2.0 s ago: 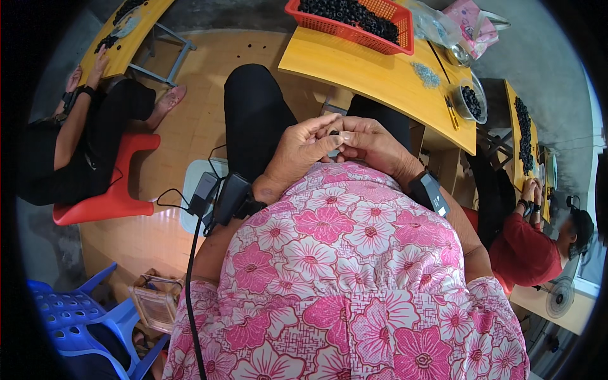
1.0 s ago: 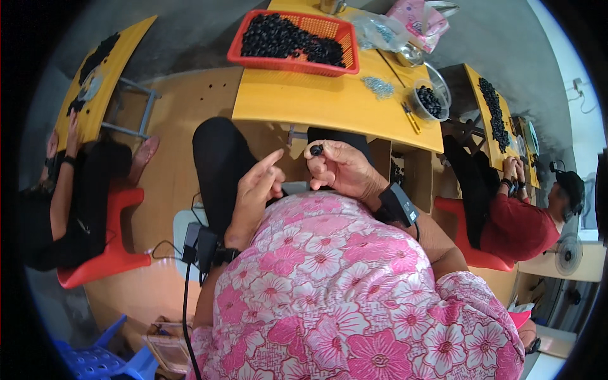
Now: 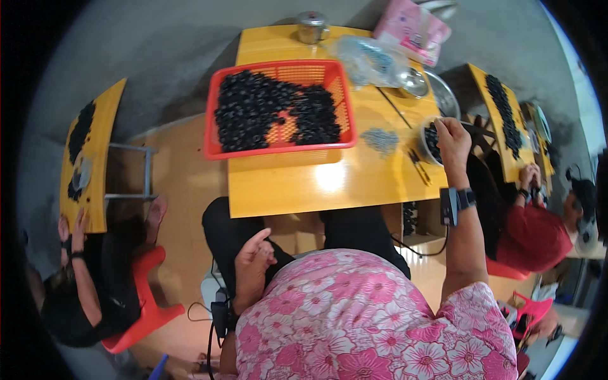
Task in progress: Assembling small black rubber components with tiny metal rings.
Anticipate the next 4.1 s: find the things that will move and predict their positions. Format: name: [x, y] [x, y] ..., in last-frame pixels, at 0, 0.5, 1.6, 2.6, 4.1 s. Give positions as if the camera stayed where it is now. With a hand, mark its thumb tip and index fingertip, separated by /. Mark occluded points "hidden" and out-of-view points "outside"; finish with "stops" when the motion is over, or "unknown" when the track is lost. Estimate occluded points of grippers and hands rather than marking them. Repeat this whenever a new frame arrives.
round black rubber shell: hidden hidden [303, 199] [290, 258] [278, 245]
left hand: [267, 247]/[267, 232] [270, 246]/[273, 226] [283, 246]/[282, 224] [285, 260]/[293, 254] [279, 246]/[276, 243]
right hand: [437, 122]/[437, 126] [312, 125]/[304, 118] [311, 192]/[303, 199] [296, 259]/[286, 259] [394, 161]/[393, 155]

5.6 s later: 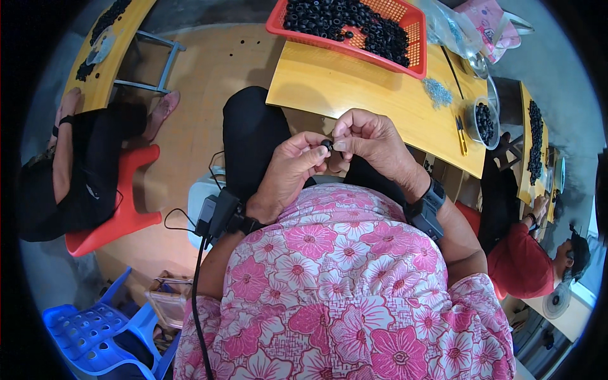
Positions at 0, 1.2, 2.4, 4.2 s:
round black rubber shell: [326, 145] [324, 142] [314, 139] [311, 161]
left hand: [322, 150]/[326, 144] [316, 144]/[324, 140] [311, 143]/[312, 139] [309, 168]/[311, 159]
right hand: [337, 144]/[336, 137] [328, 146]/[318, 137] [364, 57]/[357, 53] [324, 157]/[318, 149]

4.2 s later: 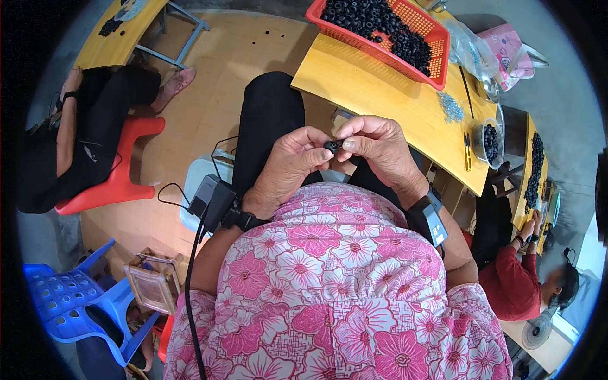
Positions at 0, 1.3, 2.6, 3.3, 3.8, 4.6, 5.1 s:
round black rubber shell: [330, 146] [334, 149] [326, 144] [327, 146] [328, 148] [324, 149] [366, 115]
left hand: [327, 152]/[329, 144] [335, 155]/[334, 147] [325, 147]/[327, 141] [327, 152]/[329, 145] [328, 155]/[329, 146] [335, 159]/[336, 131] [316, 145]/[316, 122]
right hand: [345, 143]/[340, 135] [347, 144]/[342, 141] [339, 139]/[332, 138] [339, 140]/[330, 136] [342, 144]/[328, 153] [328, 152]/[324, 156] [369, 124]/[365, 115]

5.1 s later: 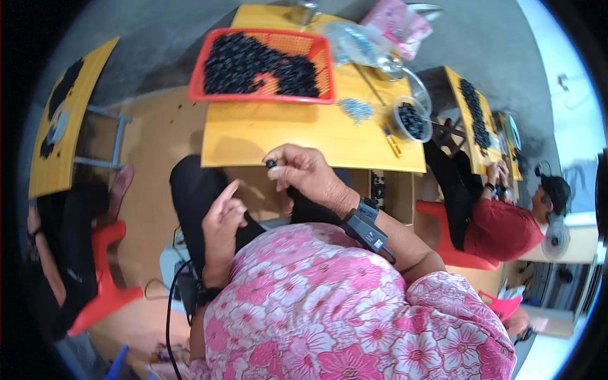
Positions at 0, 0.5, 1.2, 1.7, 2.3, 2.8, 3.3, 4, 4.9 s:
round black rubber shell: [260, 83] [260, 83] [260, 83] [265, 84] [274, 86] [255, 195] [252, 208] [245, 198] [244, 199]
left hand: [243, 207]/[236, 185] [238, 202]/[236, 184] [246, 197]/[248, 181] [248, 196]/[251, 180] [247, 197]/[250, 182] [246, 200]/[251, 193] [252, 210]/[256, 201] [246, 203]/[247, 198] [243, 203]/[245, 198]
right hand: [276, 170]/[270, 163] [419, 112]/[421, 106] [313, 82]/[309, 77] [274, 88]/[268, 80] [278, 93]/[277, 83] [259, 204]/[252, 194] [256, 220]/[249, 206] [364, 130]/[365, 128] [362, 132]/[361, 133]

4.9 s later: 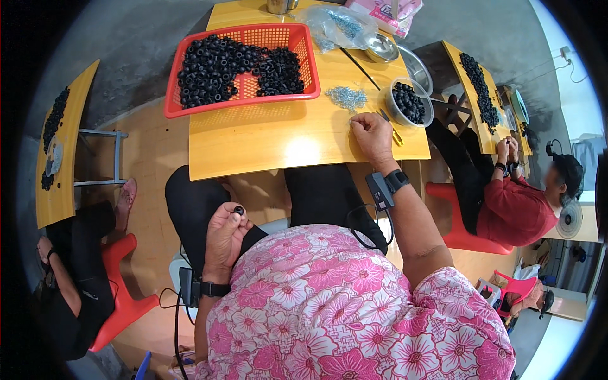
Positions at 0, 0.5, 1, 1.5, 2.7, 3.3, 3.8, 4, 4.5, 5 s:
round black rubber shell: [238, 210] [238, 210] [240, 209] [237, 207] [248, 212] [253, 215] [251, 208] [252, 208] [250, 213] hidden
left hand: [238, 215]/[238, 209] [237, 214]/[238, 208] [237, 213]/[240, 208] [237, 210]/[237, 205] [251, 216]/[249, 208] [256, 221]/[254, 215] [253, 215]/[252, 208] [253, 213]/[251, 205] [255, 215]/[254, 209] [257, 217]/[257, 210]
right hand: [356, 123]/[355, 123] [360, 121]/[358, 109] [368, 112]/[369, 103] [361, 139]/[360, 132] [252, 202]/[251, 200] [253, 214]/[256, 210] [250, 209]/[247, 206] [250, 204]/[248, 198] [251, 206]/[251, 201] [251, 208]/[250, 204]

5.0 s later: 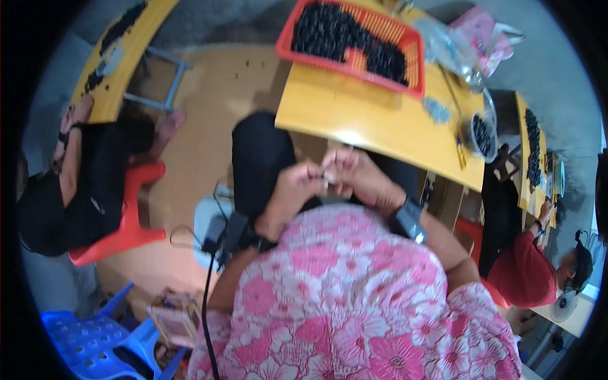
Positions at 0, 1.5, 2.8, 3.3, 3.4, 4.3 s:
small black rubber insert: hidden hidden hidden [342, 166] [341, 169] [330, 175]
right hand: [327, 173]/[325, 170] [373, 77]/[370, 71] [381, 104]/[372, 110] [348, 164]/[338, 158] [346, 168]/[337, 162] [335, 175]/[329, 168]

